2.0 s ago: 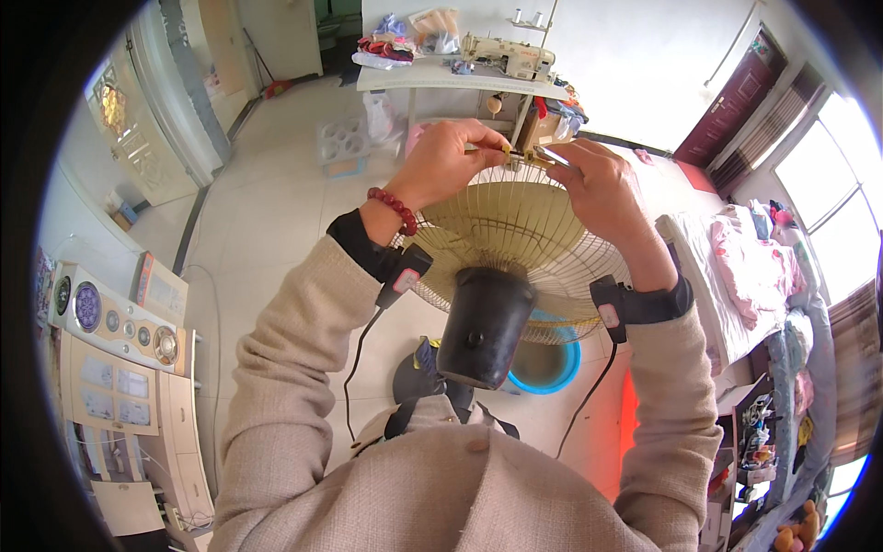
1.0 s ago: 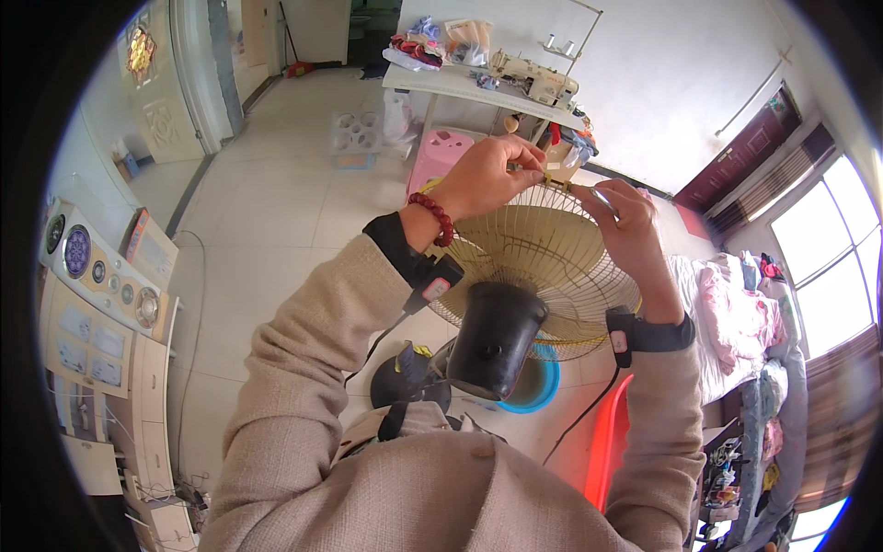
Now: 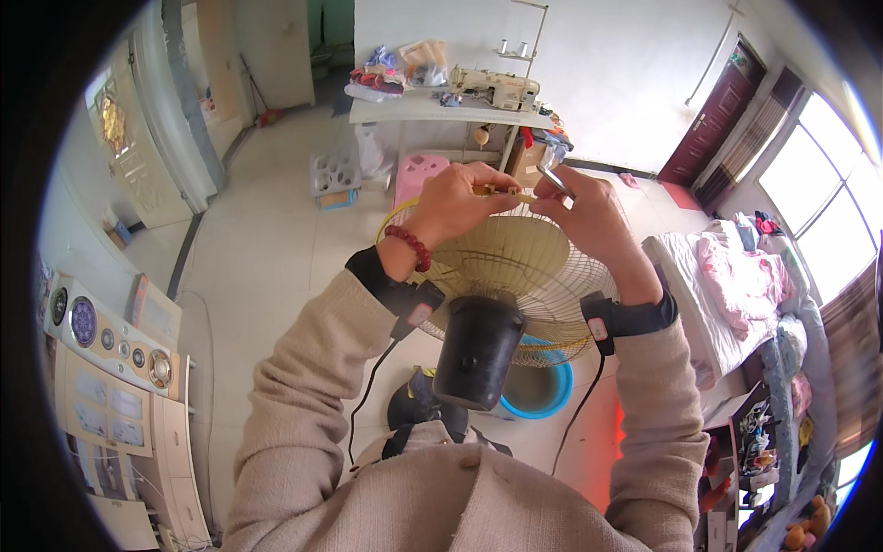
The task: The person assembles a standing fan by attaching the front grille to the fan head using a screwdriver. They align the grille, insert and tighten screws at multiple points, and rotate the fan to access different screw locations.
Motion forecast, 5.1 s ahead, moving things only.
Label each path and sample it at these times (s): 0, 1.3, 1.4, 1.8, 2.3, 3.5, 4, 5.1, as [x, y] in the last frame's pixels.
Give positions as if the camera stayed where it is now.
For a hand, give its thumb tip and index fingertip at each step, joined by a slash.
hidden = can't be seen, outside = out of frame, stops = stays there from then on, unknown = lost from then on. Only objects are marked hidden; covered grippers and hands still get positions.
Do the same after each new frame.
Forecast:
black-handled screwdriver: [556, 182] hidden hidden [614, 251] [525, 437] [293, 357] [316, 310] [292, 226]
left hand: [514, 200]/[511, 189] [507, 202]/[508, 189] [509, 203]/[509, 191] [484, 212]/[484, 174] [439, 400]/[461, 398] [235, 330]/[247, 324] [295, 263]/[305, 267] [536, 266]/[524, 285]
right hand: [536, 205]/[545, 190] [578, 223]/[583, 220] [583, 227]/[586, 224] [619, 260]/[618, 257] [593, 404]/[579, 393] [289, 365]/[291, 356] [301, 316]/[306, 317] [306, 210]/[304, 237]

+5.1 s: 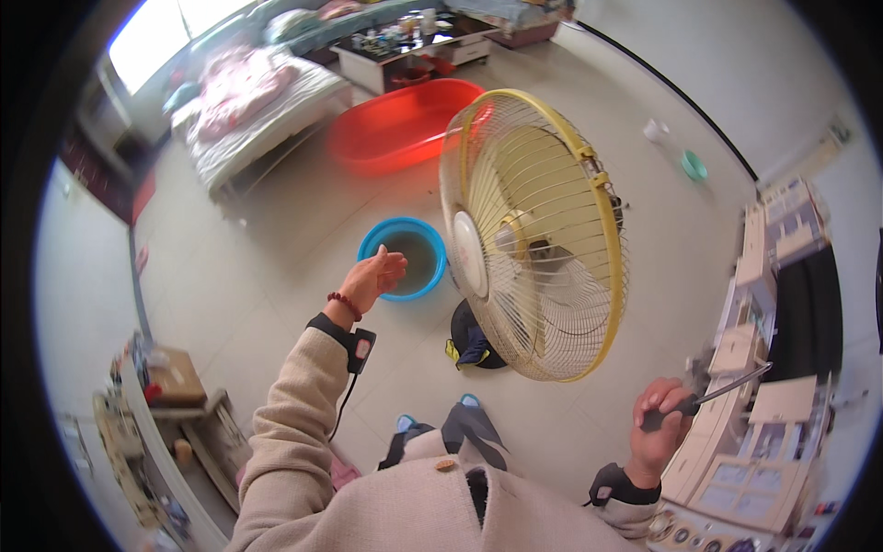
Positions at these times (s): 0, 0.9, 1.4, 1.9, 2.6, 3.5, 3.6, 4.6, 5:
black-handled screwdriver: [694, 402] [673, 395] [674, 407] [664, 391] [660, 390] [664, 363] [665, 361] [666, 353] [670, 345]
standing fan with yellow-rimmed wire grille: [531, 237] [531, 221] [535, 232] [538, 228] [540, 226] [558, 193] [558, 189] [592, 190] [581, 193]
left hand: [383, 246]/[402, 256] [464, 185]/[473, 187] [477, 182]/[489, 183] [485, 179]/[497, 184] [483, 168]/[496, 171] [494, 89]/[522, 113] [498, 89]/[526, 109] [509, 161]/[572, 98] [543, 203]/[601, 112]
right hand: [673, 419]/[665, 408] [609, 395]/[641, 397] [625, 394]/[656, 382] [614, 371]/[635, 375] [606, 363]/[613, 388] [612, 339]/[641, 333] [612, 337]/[642, 332] [616, 323]/[645, 321] [618, 316]/[643, 319]

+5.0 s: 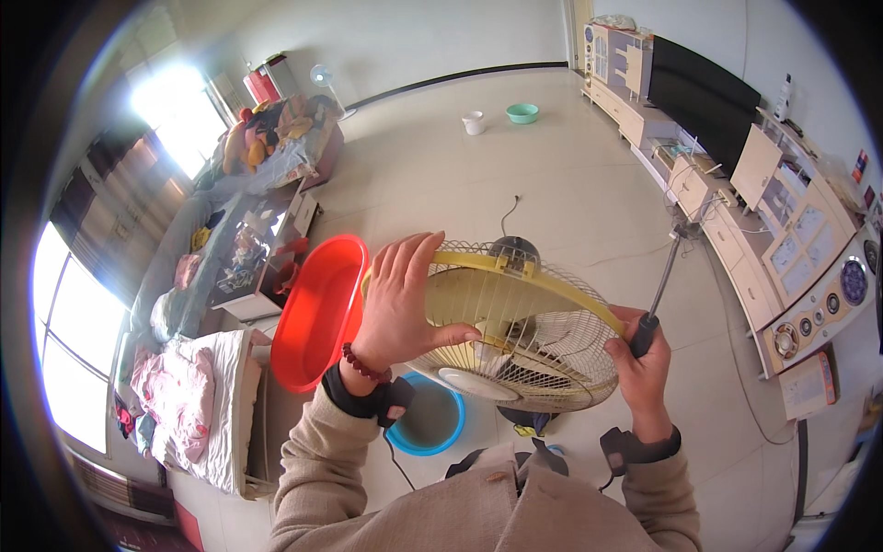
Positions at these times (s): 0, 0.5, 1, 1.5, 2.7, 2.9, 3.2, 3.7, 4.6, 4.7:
black-handled screwdriver: [653, 312] [653, 308] [647, 293] [634, 288] [623, 269] [623, 261] [615, 257] [615, 265] [607, 273] [607, 271]
standing fan with yellow-rimmed wire grille: [494, 328] [491, 322] [495, 316] [496, 312] [492, 316] [492, 315] [490, 314] [491, 311] [497, 311] [498, 312]
left hand: [476, 340]/[439, 233] [481, 324]/[448, 241] [538, 304]/[451, 234] [542, 291]/[456, 224] [526, 267]/[466, 231] [529, 268]/[469, 228] [531, 268]/[470, 227] [533, 266]/[479, 227] stops
right hand: [600, 339]/[617, 318] [597, 330]/[623, 332] [607, 320]/[621, 320] [594, 320]/[612, 319] [644, 285]/[639, 257] [649, 274]/[640, 250] [643, 269]/[632, 245] [638, 280]/[629, 253] [629, 292]/[633, 265] [629, 292]/[633, 268]

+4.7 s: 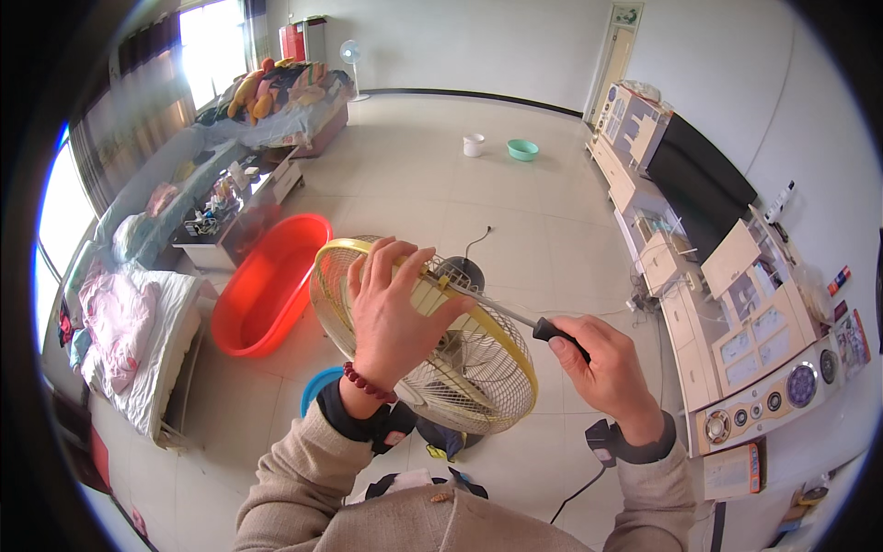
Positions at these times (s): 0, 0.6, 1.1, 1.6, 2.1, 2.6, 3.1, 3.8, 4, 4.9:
black-handled screwdriver: [535, 326] [531, 329] [530, 330] [530, 329] [532, 327] [534, 323] [533, 315] [535, 316] [532, 316] [530, 309]
standing fan with yellow-rimmed wire grille: [425, 335] [428, 335] [431, 333] [429, 330] [427, 329] [427, 328] [426, 328] [426, 323] [425, 324] [454, 331]
left hand: [466, 304]/[430, 256] [464, 302]/[429, 255] [464, 299]/[432, 253] [465, 298]/[434, 252] [465, 297]/[435, 252] [465, 294]/[435, 253] [463, 290]/[435, 253] [465, 287]/[436, 250] [465, 287]/[434, 249] [455, 270]/[429, 240]
right hand: [553, 350]/[561, 329] [551, 351]/[560, 322] [550, 352]/[557, 320] [546, 348]/[557, 326] [547, 346]/[555, 320] [555, 345]/[568, 318] [555, 349]/[570, 313] [567, 348]/[581, 323] [566, 353]/[582, 330] [566, 347]/[575, 333]

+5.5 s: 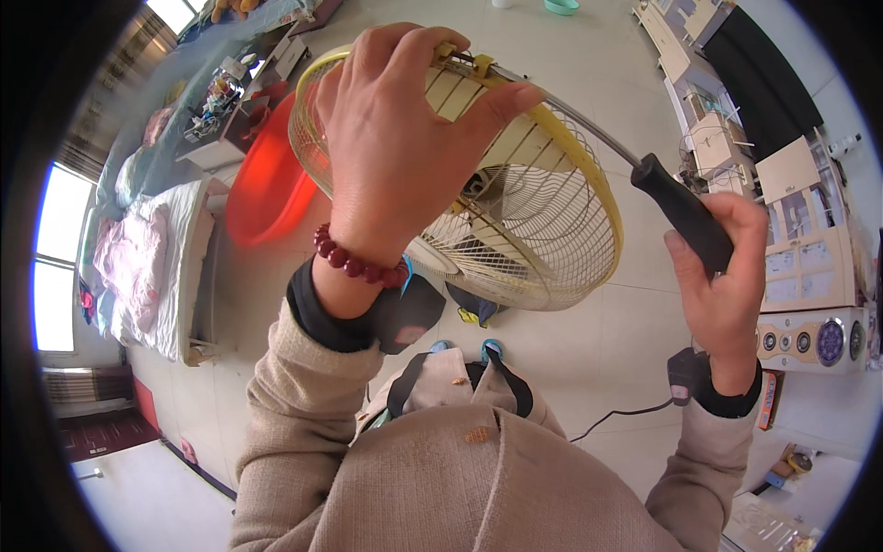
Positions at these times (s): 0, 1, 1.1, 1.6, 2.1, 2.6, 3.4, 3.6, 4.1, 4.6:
black-handled screwdriver: [642, 168] [616, 186] [622, 181] [628, 178] [620, 186] [624, 187] [670, 266] [566, 342] [551, 343] [535, 344]
standing fan with yellow-rimmed wire grille: [462, 179] [445, 162] [441, 158] [420, 158] [424, 154] [418, 151] [421, 172] [478, 177] [523, 201] [530, 193]
left hand: [508, 95]/[455, 50] [516, 106]/[451, 45] [515, 106]/[442, 33] [520, 111]/[418, 11] [523, 111]/[446, 37] [521, 108]/[449, 33] [526, 92]/[435, 34] [496, 130]/[422, 65] [276, 222]/[278, 212] [464, 286]/[486, 282]
right hand: [670, 234]/[699, 200] [649, 239]/[646, 203] [643, 231]/[663, 184] [648, 232]/[647, 204] [649, 210]/[634, 205] [646, 204]/[616, 203] [626, 287]/[635, 270] [558, 323]/[566, 299] [537, 329]/[543, 305] [535, 328]/[537, 311]

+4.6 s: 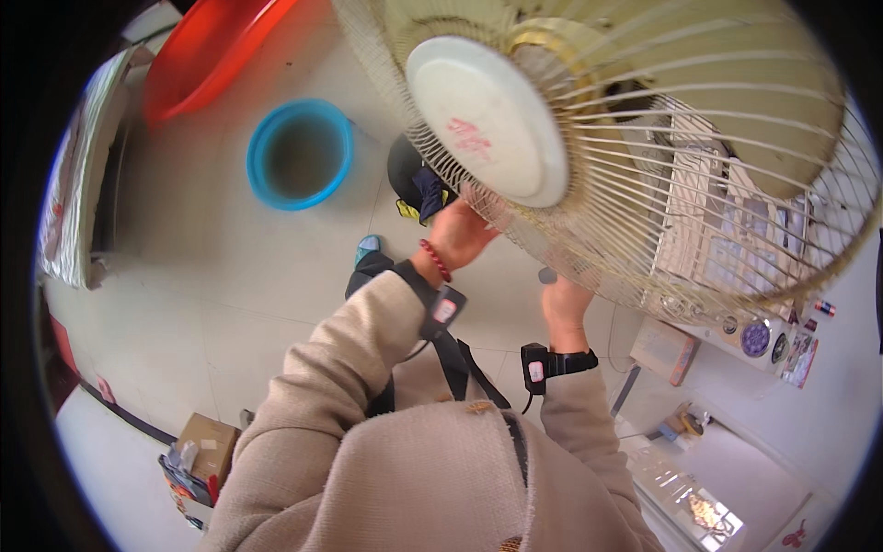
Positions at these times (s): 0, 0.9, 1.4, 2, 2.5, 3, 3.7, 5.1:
black-handled screwdriver: [552, 276] [573, 263] [602, 264] [626, 267] stops
standing fan with yellow-rimmed wire grille: [593, 103] [595, 91] [608, 77] [608, 75] [604, 74] [609, 71] [615, 63] [600, 57]
left hand: [467, 185]/[496, 185] [496, 181]/[511, 180] [506, 189]/[518, 182] [507, 188]/[526, 183] [510, 188]/[531, 182] [420, 112]/[440, 103] [423, 90]/[444, 89] [366, 48]/[414, 38]
right hand: [554, 257]/[562, 238] [551, 243]/[563, 223] [568, 243]/[586, 228] [584, 248]/[600, 234] [591, 246]/[600, 234] [592, 244]/[599, 232] [592, 244]/[603, 228] [592, 247]/[609, 234]

